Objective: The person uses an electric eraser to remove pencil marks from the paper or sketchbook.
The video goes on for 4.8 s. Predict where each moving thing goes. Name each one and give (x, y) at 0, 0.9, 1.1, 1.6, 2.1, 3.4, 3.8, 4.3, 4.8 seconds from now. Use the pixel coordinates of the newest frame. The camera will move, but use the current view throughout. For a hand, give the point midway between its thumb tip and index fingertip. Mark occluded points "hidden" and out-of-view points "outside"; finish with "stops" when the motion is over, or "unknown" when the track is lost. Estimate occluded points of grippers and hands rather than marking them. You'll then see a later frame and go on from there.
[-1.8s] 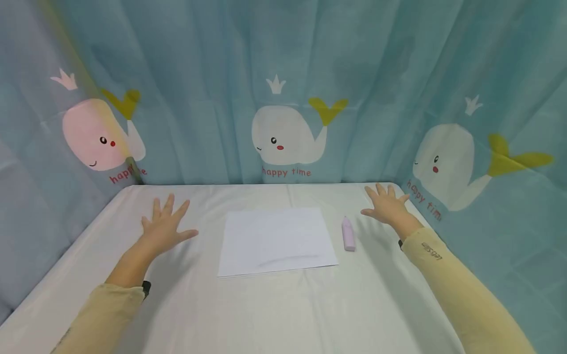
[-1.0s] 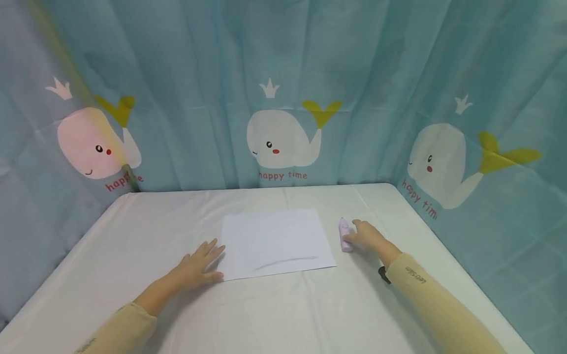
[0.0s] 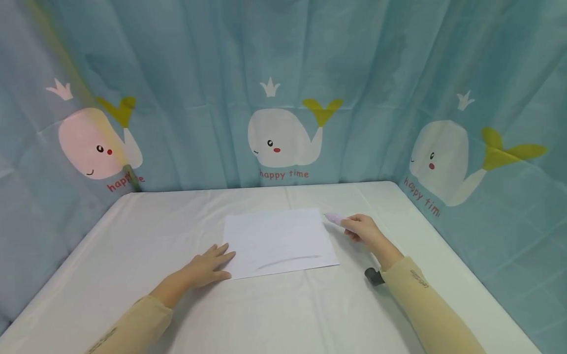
lilac electric eraser: (340, 221) (339, 229) (338, 231) (339, 233) (339, 236) stops
right hand: (339, 224) (328, 229) (328, 228) (324, 237) (325, 246) stops

